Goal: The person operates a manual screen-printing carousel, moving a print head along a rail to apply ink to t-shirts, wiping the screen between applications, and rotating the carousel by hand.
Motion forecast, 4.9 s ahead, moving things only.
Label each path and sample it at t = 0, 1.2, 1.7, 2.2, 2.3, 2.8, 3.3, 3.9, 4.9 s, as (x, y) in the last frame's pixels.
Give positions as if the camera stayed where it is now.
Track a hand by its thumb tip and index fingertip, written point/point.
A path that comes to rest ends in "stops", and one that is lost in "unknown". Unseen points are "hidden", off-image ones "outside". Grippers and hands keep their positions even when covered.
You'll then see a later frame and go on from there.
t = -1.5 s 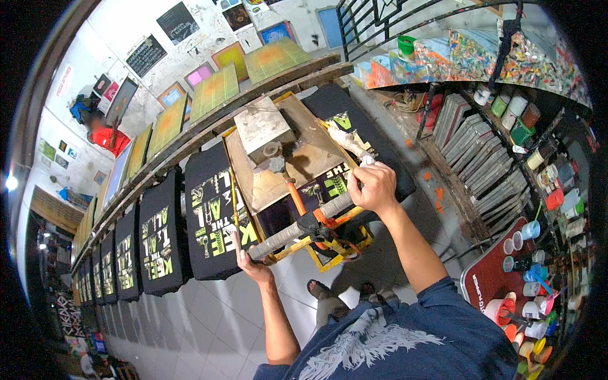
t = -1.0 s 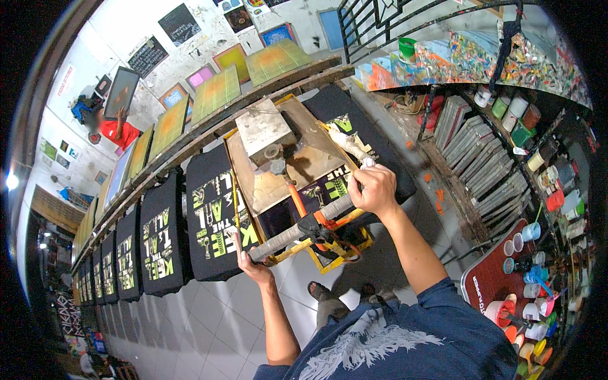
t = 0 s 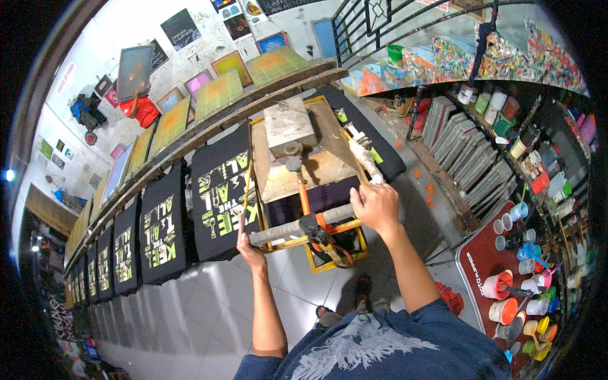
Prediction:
yellow-framed flash dryer with metal hood: (298, 168) (301, 189) (300, 190) (307, 186) (311, 186) (324, 190) (307, 191) (303, 196) (314, 191)
left hand: (241, 233)/(240, 215) (247, 245)/(244, 225) (249, 245)/(242, 224) (254, 241)/(249, 220) (253, 239)/(249, 218) (242, 218)/(258, 203) (232, 201)/(246, 197) (239, 203)/(260, 195) (244, 182)/(258, 179)
right hand: (352, 190)/(364, 198) (369, 216)/(375, 225) (372, 216)/(379, 226) (379, 218)/(386, 230) (377, 227)/(384, 238) (337, 288)/(356, 271) (301, 284)/(310, 270) (327, 291)/(335, 283) (271, 269)/(288, 267)

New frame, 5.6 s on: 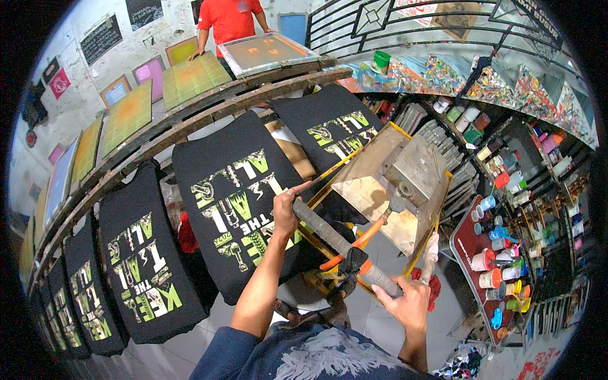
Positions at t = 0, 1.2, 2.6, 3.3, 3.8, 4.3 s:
yellow-framed flash dryer with metal hood: (394, 201) (393, 214) (386, 234) (409, 191) (417, 187) (411, 207)
left hand: (290, 189)/(309, 184) (295, 180)/(311, 177) (279, 236)/(294, 217) (345, 217)/(345, 198) (353, 206)/(354, 188) (336, 238)/(334, 213)
right hand: (377, 289)/(393, 282) (398, 285)/(406, 280) (426, 292)/(423, 302) (467, 244)/(459, 245) (468, 228)/(462, 229) (458, 249)/(454, 251)

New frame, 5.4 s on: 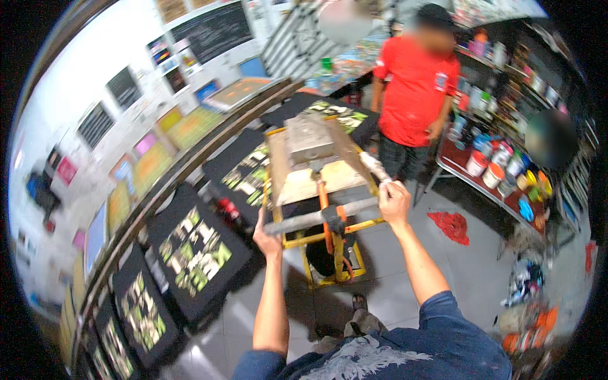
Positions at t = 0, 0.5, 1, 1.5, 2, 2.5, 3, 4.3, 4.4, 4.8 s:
yellow-framed flash dryer with metal hood: (316, 173) (305, 228) (275, 315) outside outside outside (122, 379) (109, 362) (108, 362) (118, 367)
left hand: (260, 224)/(260, 209) (267, 276)/(258, 263) outside/(266, 375) outside outside outside outside outside outside outside
right hand: (380, 184)/(382, 189) (389, 224)/(391, 227) (374, 278)/(376, 278) (307, 360)/(311, 354) (218, 365)/(223, 358) (162, 373)/(169, 370) outside (126, 375)/(129, 377) (127, 376)/(131, 379) outside

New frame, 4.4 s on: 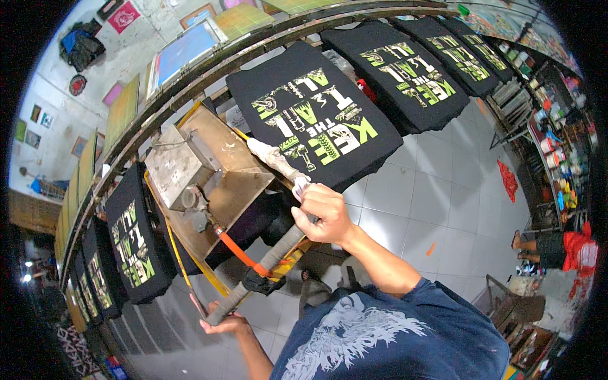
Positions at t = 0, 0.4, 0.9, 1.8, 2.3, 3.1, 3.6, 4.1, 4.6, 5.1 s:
yellow-framed flash dryer with metal hood: (211, 198) (242, 203) (305, 195) (300, 180) (285, 188) (279, 218) (275, 244) (261, 235) (281, 203) (263, 200)
left hand: (194, 323)/(188, 298) (202, 321)/(202, 294) (191, 240)/(210, 222) (181, 175)/(205, 166) (192, 178)/(211, 173) (349, 357)/(355, 357) (265, 330)/(271, 328) (247, 325)/(248, 323) (191, 264)/(193, 254) (189, 187)/(187, 178)
right hand: (295, 213)/(310, 216) (345, 268)/(355, 274) (342, 313)/(349, 312) (256, 304)/(269, 269) (259, 302)/(247, 260) (276, 298)/(244, 280) (267, 278)/(236, 249) (258, 261)/(264, 230) (274, 261)/(282, 237) (251, 280)/(265, 253)

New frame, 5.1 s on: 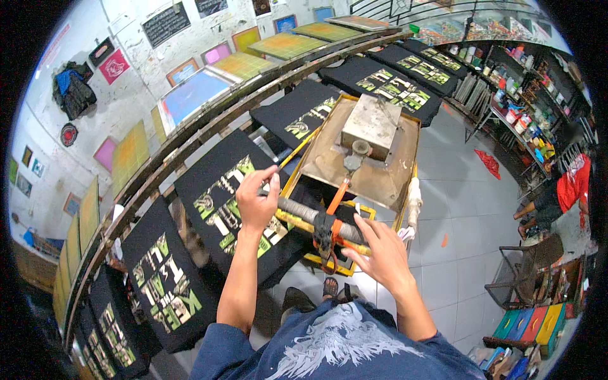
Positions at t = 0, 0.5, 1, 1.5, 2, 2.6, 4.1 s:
yellow-framed flash dryer with metal hood: (356, 166) (357, 155) (354, 155) (334, 138) (335, 114) (328, 111) (326, 108)
left hand: (274, 177)/(273, 168) (281, 190)/(284, 193) (287, 194)/(277, 204) (293, 201)/(285, 212) (278, 162)/(276, 172) (261, 152)/(261, 159) (266, 154)/(261, 163)
right hand: (349, 251)/(362, 214) (392, 241)/(394, 239) (397, 242)/(398, 252) (414, 196)/(415, 203) (399, 158)/(402, 169) (380, 159)/(383, 168) (380, 160)/(385, 169)

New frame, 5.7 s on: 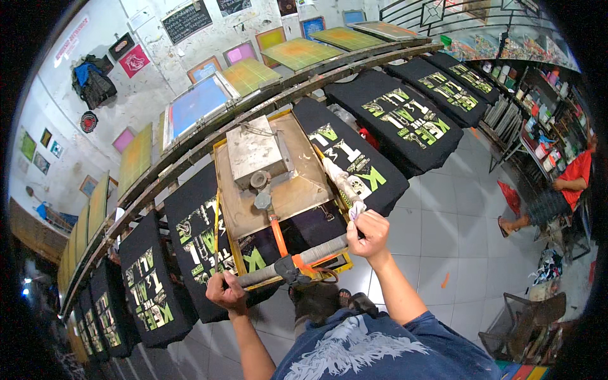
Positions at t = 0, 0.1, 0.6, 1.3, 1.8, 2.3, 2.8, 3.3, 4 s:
yellow-framed flash dryer with metal hood: (271, 190) (270, 190) (264, 196) (257, 228) (224, 262) (197, 247) (195, 243) stops
left hand: (225, 272)/(227, 283) (224, 272)/(227, 285) (226, 272)/(229, 284) (267, 304)/(266, 315) (251, 339)/(253, 348) (177, 314)/(186, 318) (173, 315)/(184, 316) (173, 315)/(183, 319) (187, 313)/(189, 323)
right hand: (351, 224)/(359, 232) (351, 223)/(359, 230) (354, 224)/(361, 231) (370, 212)/(369, 215) (337, 238)/(340, 241) (276, 266)/(286, 272) (270, 265)/(280, 271) (266, 273)/(277, 276) (246, 283)/(261, 279)

